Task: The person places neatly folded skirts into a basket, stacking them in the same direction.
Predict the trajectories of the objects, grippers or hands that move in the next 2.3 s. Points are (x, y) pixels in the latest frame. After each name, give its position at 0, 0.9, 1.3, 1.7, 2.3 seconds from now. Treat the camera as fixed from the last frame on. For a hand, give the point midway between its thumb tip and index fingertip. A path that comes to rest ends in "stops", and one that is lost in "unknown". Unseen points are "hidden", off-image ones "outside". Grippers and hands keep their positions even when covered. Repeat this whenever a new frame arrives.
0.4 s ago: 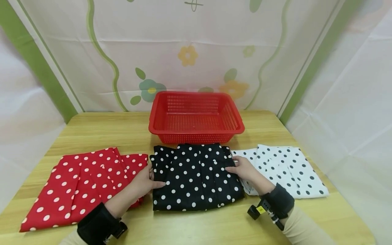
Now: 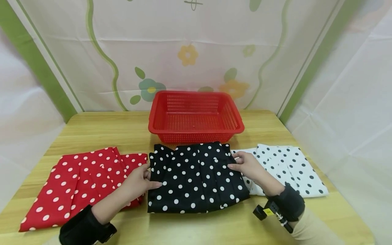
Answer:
black polka-dot skirt: (196, 178) (198, 175) (197, 174) (197, 175) (197, 170)
left hand: (157, 174) (154, 168) (155, 170) (155, 170) (153, 163)
right hand: (230, 164) (237, 156) (237, 155) (236, 155) (236, 151)

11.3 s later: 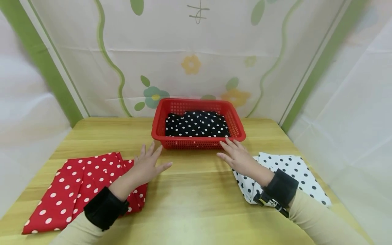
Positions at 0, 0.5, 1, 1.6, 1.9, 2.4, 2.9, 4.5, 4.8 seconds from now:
red polka-dot skirt: (90, 190) (90, 190) (90, 190) (90, 190) (90, 190) (90, 190) (90, 190) (116, 193) (121, 193)
left hand: (166, 156) (166, 160) (166, 166) (156, 171) (145, 174) (129, 176) (114, 178) (131, 193) (135, 194)

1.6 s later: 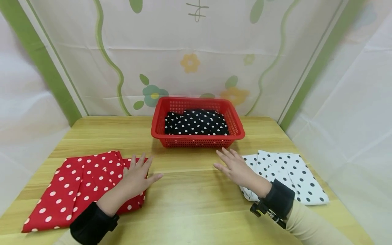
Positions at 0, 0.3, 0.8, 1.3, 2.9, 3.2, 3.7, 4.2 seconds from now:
red polka-dot skirt: (90, 189) (90, 189) (90, 189) (90, 189) (116, 191) (121, 191) (132, 190) (143, 190)
left hand: (156, 169) (145, 172) (129, 174) (114, 176) (131, 191) (135, 193) (146, 191) (155, 191)

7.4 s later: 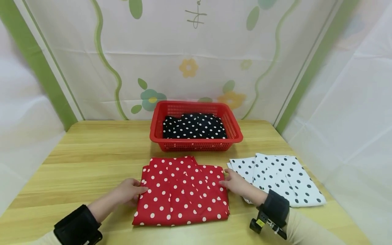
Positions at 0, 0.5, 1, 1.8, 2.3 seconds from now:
red polka-dot skirt: (183, 192) (186, 188) (189, 186) (191, 168) hidden
left hand: (143, 190) (147, 183) (146, 182) (144, 161) unknown
right hand: (222, 178) (225, 170) (229, 165) (237, 148) unknown

